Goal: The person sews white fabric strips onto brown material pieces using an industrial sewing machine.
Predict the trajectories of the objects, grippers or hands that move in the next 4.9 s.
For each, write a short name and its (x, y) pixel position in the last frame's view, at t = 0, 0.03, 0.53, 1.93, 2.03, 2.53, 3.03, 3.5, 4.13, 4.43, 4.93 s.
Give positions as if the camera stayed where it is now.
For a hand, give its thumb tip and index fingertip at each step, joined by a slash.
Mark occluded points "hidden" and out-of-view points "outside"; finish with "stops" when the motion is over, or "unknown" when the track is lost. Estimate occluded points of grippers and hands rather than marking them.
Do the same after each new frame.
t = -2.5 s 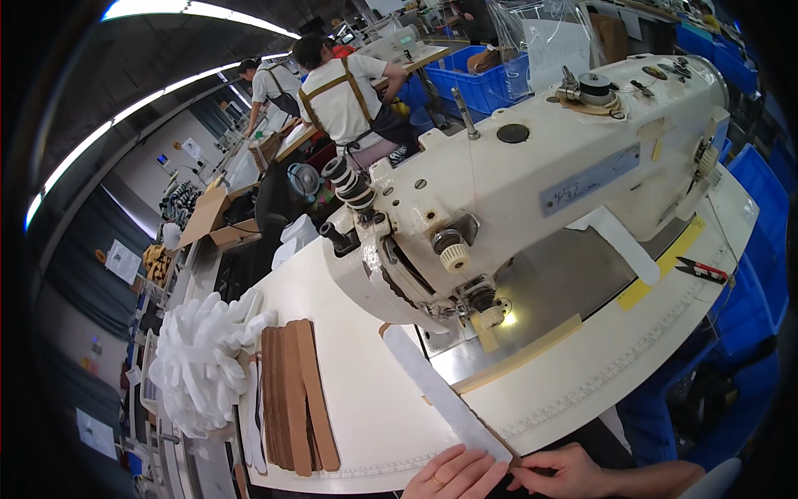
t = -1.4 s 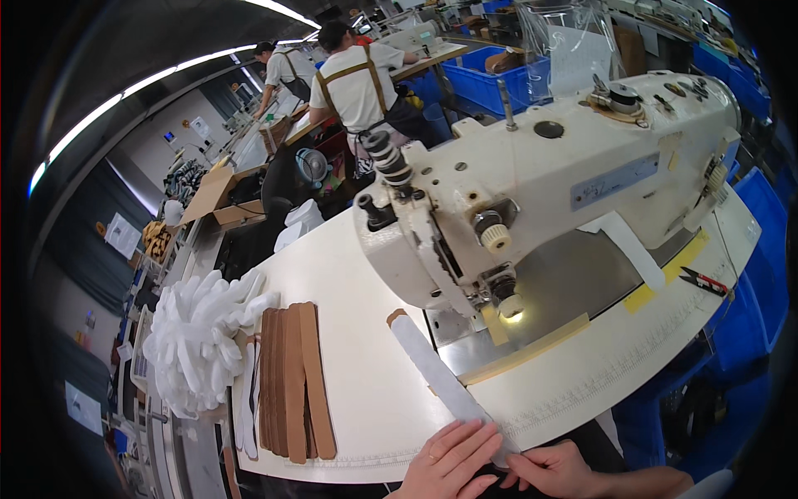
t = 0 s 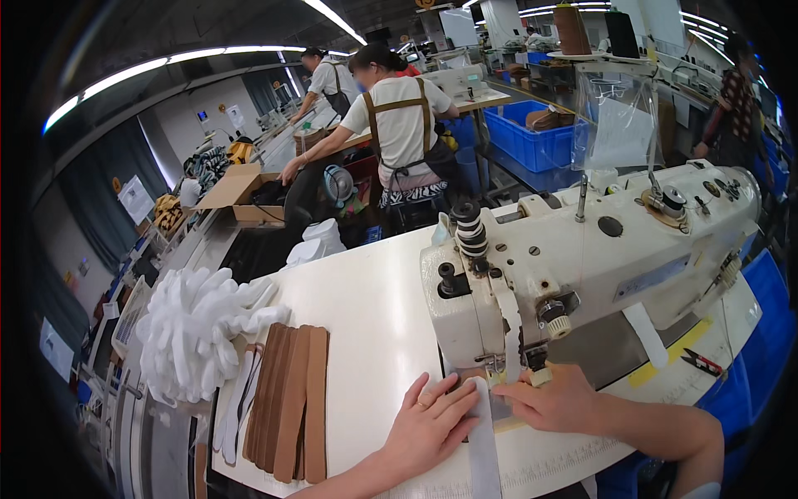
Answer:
brown strip with white fabric backing: (483, 447) (482, 448) (498, 444) (501, 446) (499, 444) (496, 438) (493, 416) (488, 389) (484, 380) stops
left hand: (476, 423)/(476, 390) (474, 425)/(478, 395) (485, 421)/(485, 393) (487, 414)/(485, 381) (484, 415)/(483, 390) (500, 433)/(490, 399) (496, 423)/(490, 399) (496, 423)/(491, 397) (494, 424)/(487, 405) (458, 417)/(475, 392) (469, 433)/(484, 425)

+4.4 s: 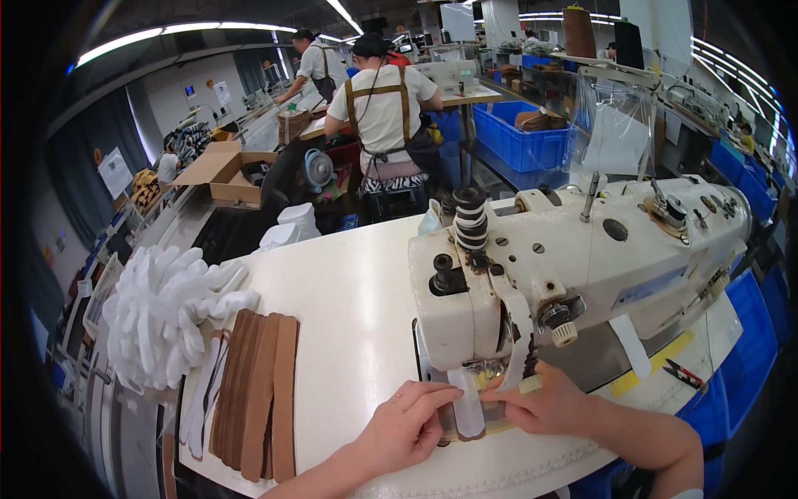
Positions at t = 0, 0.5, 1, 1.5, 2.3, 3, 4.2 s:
brown strip with white fabric backing: (461, 380) (460, 383) (461, 383) (461, 384) (458, 386) (468, 385) (380, 349)
left hand: (435, 421)/(455, 395) (445, 437)/(462, 430) (455, 437)/(470, 427) (468, 444)/(470, 427) (470, 435)/(479, 419) (461, 412)/(466, 389) (433, 384)/(423, 375)
right hand: (508, 404)/(483, 397) (507, 413)/(485, 412) (505, 414)/(481, 410) (512, 423)/(488, 424) (504, 419)/(486, 417) (498, 406)/(481, 395) (503, 407)/(487, 397)

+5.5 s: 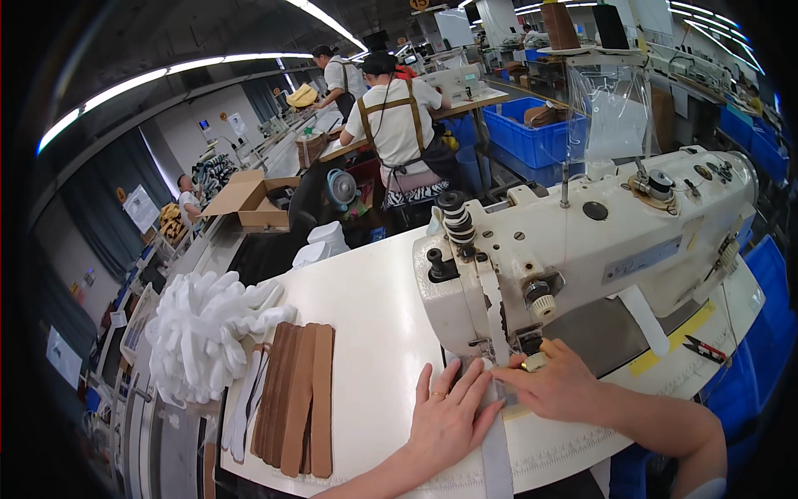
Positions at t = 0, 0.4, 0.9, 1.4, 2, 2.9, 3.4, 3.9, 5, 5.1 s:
brown strip with white fabric backing: (494, 437) (500, 439) (501, 432) (506, 417) (503, 410) stops
left hand: (498, 405)/(486, 372) (503, 402)/(488, 370) (506, 408)/(495, 372) (514, 404)/(497, 365) (520, 423)/(501, 375) (516, 430)/(500, 378) (515, 433)/(500, 378) (509, 405)/(500, 366) (508, 414)/(496, 375) (509, 423)/(498, 378)
right hand: (521, 393)/(498, 374) (521, 388)/(499, 372) (527, 397)/(508, 386) stops

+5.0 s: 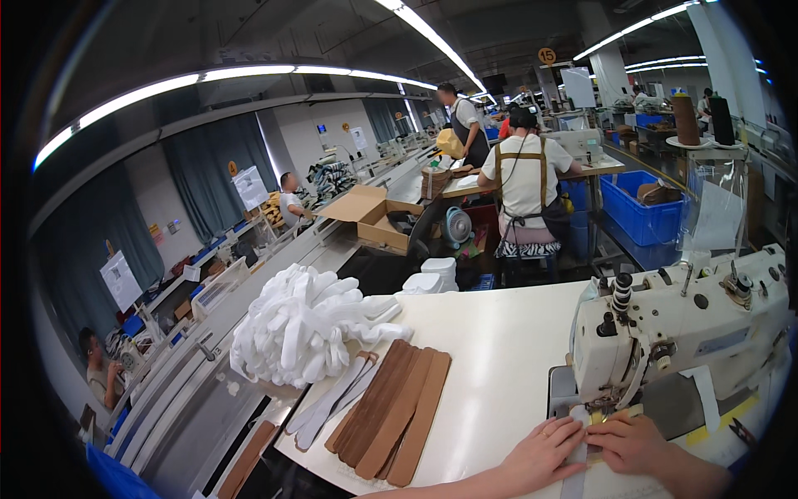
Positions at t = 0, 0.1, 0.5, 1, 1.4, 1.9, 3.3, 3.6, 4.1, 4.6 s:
brown strip with white fabric backing: (576, 458) (577, 458) (573, 461) (571, 470) (575, 465) (576, 452) (578, 418) (576, 412) (576, 356) (585, 353)
left hand: (582, 463)/(584, 427) (579, 472)/(585, 430) (578, 471)/(582, 431) (575, 465)/(580, 433) (581, 474)/(582, 432) (579, 468)/(581, 432) (573, 451)/(581, 438) (570, 445)/(581, 426) (562, 370)/(557, 362) (578, 349)/(573, 348)
right hand: (605, 447)/(592, 440) (605, 448)/(591, 441) (600, 453)/(588, 441) (599, 456)/(587, 444) (599, 456)/(587, 442) (598, 455)/(586, 443) (600, 453)/(586, 439) (601, 444)/(589, 428) (607, 445)/(594, 435) (617, 434)/(601, 432)

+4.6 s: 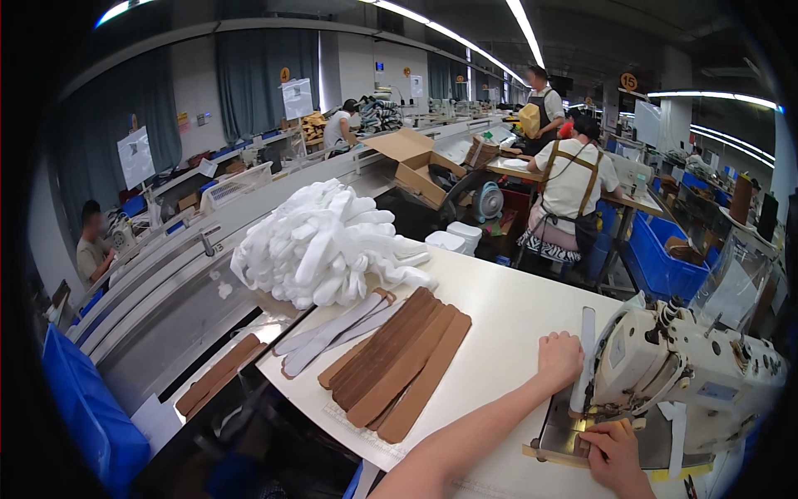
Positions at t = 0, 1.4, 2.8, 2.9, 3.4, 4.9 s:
brown strip with white fabric backing: (585, 362) (447, 417) (497, 463) (501, 474) (442, 445) (348, 320)
left hand: (580, 355)/(575, 353) (434, 400)/(460, 401) (447, 398)/(458, 388) (445, 418)/(455, 410) (446, 444)/(465, 435) (361, 309)/(364, 294)
right hand: (596, 446)/(585, 439) outside outside (559, 498)/outside (542, 431)/(508, 423) (496, 483)/(489, 474)

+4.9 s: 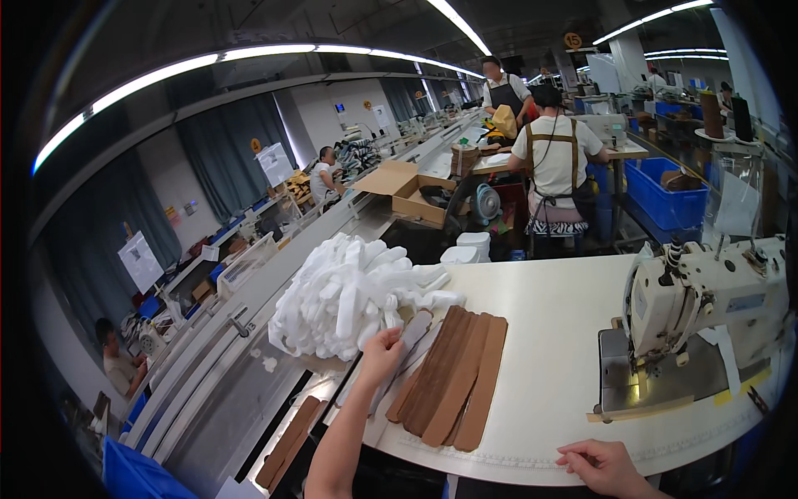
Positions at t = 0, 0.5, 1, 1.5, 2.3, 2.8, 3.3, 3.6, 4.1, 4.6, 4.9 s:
brown rounded strip: (485, 383) (485, 383) (494, 378) (493, 379) (500, 381) (501, 382) (505, 381) (506, 380) (500, 383) stops
left hand: (404, 343)/(403, 330) (466, 377)/(466, 360) (488, 402)/(493, 378) (486, 402)/(487, 378) (486, 417)/(490, 393) (485, 413)/(490, 394) (487, 417)/(492, 395) (488, 415)/(492, 389) (486, 409)/(484, 377) stops

